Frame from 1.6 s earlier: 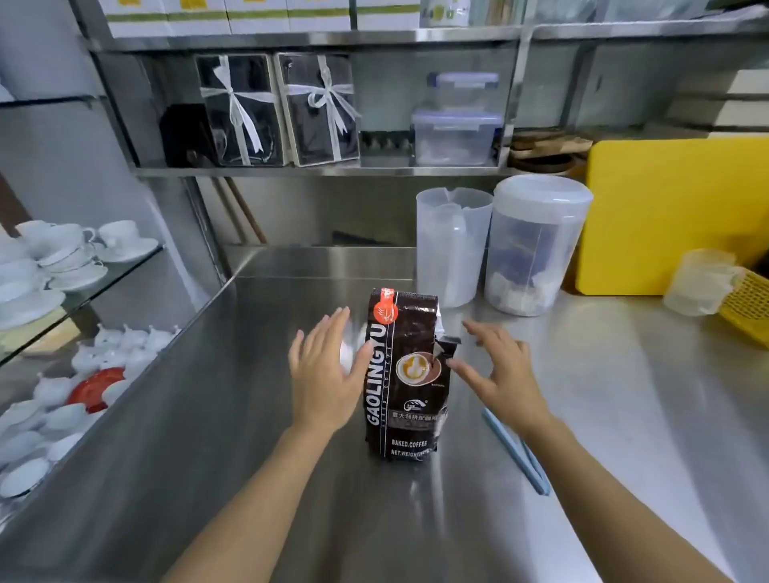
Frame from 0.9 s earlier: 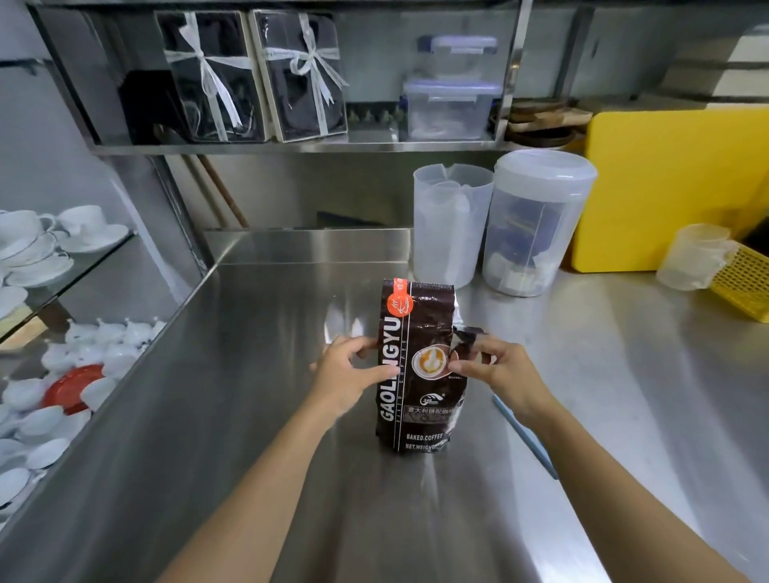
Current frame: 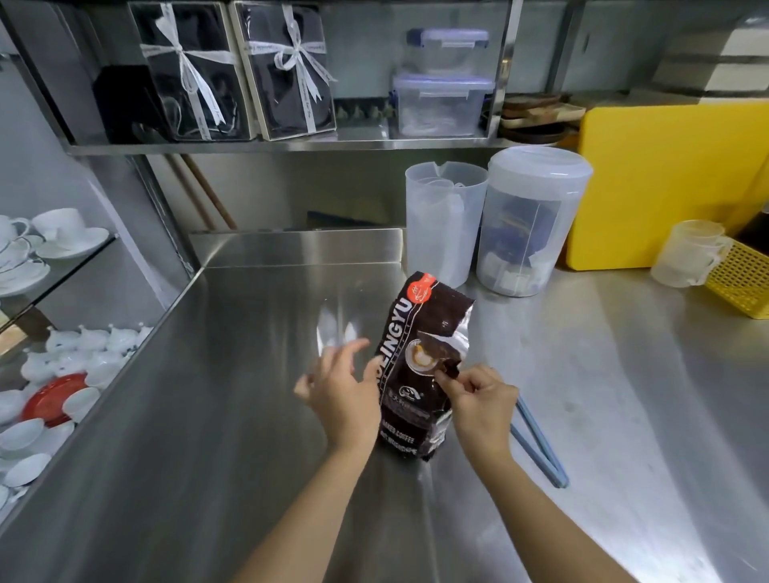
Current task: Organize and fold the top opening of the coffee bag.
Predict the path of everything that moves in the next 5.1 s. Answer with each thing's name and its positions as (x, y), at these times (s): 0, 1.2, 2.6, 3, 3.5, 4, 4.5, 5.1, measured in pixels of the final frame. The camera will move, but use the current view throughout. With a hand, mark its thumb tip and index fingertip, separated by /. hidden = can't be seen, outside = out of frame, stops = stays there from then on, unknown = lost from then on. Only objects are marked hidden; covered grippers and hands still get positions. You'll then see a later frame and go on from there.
dark brown coffee bag: (419, 370) (391, 387) (409, 379) (394, 368) (398, 371) (396, 363) (391, 365) (394, 371)
left hand: (381, 354)/(371, 343) (362, 368)/(359, 349) (390, 388)/(392, 400) (384, 374)/(387, 381) (379, 378)/(384, 393) (362, 363)/(367, 350) (365, 319)/(360, 327) (360, 319)/(364, 309)
right hand: (434, 374)/(448, 396) (429, 389)/(421, 387) (434, 395)/(434, 412) (412, 384)/(411, 369) (420, 384)/(410, 373) (441, 338)/(450, 313) (443, 315)/(427, 302) (430, 321)/(419, 306)

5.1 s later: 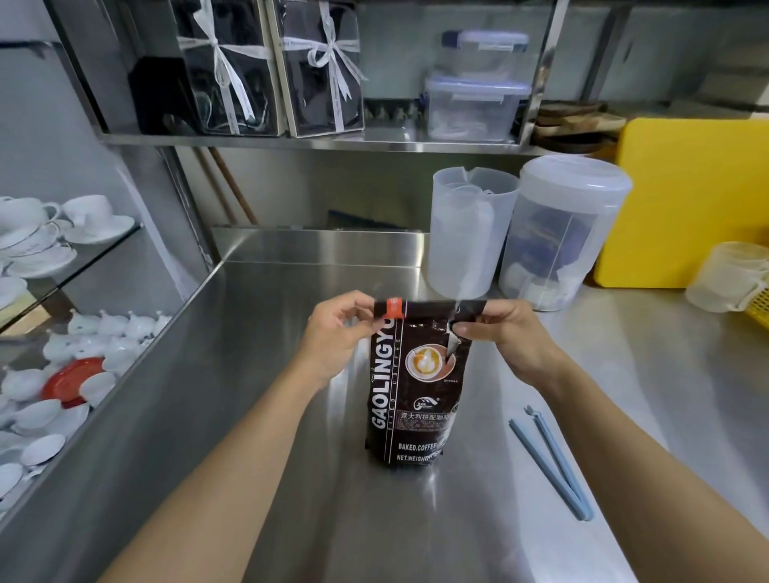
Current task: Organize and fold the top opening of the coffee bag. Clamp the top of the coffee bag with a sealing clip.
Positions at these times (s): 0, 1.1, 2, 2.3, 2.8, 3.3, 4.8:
dark brown coffee bag: (416, 385) (417, 393) (416, 400) stops
light blue sealing clip: (554, 466) (554, 466) (554, 466) (554, 466) (554, 466) (554, 466) (491, 352)
left hand: (382, 327)/(388, 317) (394, 321)/(398, 317) (436, 324)/(420, 336) (396, 322)/(387, 332) (398, 315)/(394, 322) (388, 318)/(390, 319) (382, 323)/(386, 324)
right hand: (455, 334)/(446, 317) (452, 344)/(452, 325) (443, 323)/(446, 334) (450, 323)/(457, 335) (448, 323)/(454, 334) (461, 335)/(477, 303) (503, 366)/(504, 365)

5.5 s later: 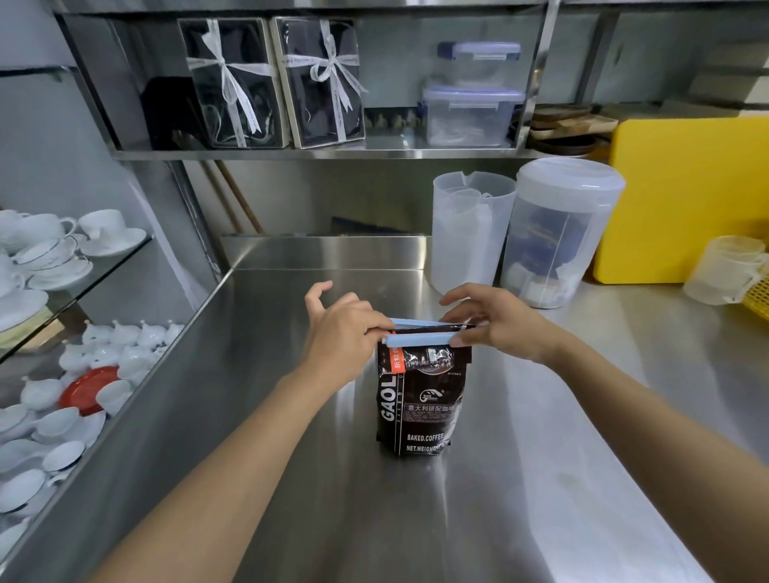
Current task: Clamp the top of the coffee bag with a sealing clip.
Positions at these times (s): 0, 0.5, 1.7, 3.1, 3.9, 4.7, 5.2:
dark brown coffee bag: (422, 392) (423, 393) (427, 392) (428, 397) (431, 397) (428, 405) (423, 412)
light blue sealing clip: (427, 334) (420, 343) (427, 336) (445, 341) (435, 345) (415, 352) (404, 362)
left hand: (383, 316)/(393, 318) (373, 317)/(383, 322) (409, 333)/(401, 319) (435, 329)/(427, 325) (402, 339)/(395, 332) (402, 342)/(395, 334) (424, 356)/(401, 357)
right hand: (448, 342)/(438, 305) (434, 350)/(422, 317) (433, 341)/(440, 314) (447, 340)/(450, 334) (448, 333)/(443, 331) (407, 345)/(407, 333) (406, 358)/(408, 357)

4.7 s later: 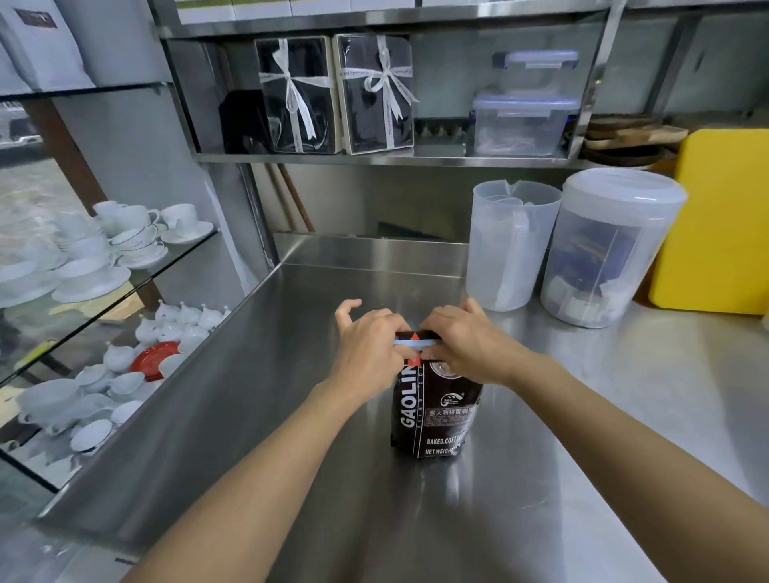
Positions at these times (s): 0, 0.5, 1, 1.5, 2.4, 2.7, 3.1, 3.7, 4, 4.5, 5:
dark brown coffee bag: (435, 402) (428, 406) (430, 400) (427, 393) (425, 383) (426, 381) (432, 383) (432, 383) (432, 383) (430, 375) (432, 376)
light blue sealing clip: (421, 344) (412, 353) (417, 344) (429, 335) (418, 328) (427, 329) (435, 330) (434, 331) (431, 327) (434, 323) (435, 320)
left hand: (415, 337)/(409, 329) (431, 350)/(411, 350) (394, 332)/(391, 337) (385, 327)/(376, 342) (375, 327)/(379, 340) (381, 326)/(383, 336) (385, 322)/(383, 326) (402, 321)/(398, 319) (407, 326)/(397, 306) (411, 383)/(402, 373) (420, 406)/(406, 375)
right hand: (419, 340)/(421, 329) (416, 352)/(419, 352) (408, 344)/(408, 330) (408, 327)/(409, 324) (398, 336)/(406, 300) (438, 326)/(447, 286) (474, 336)/(472, 321) (479, 327)/(473, 324) (472, 328)/(471, 321) (475, 335)/(490, 316) (443, 415)/(465, 374)

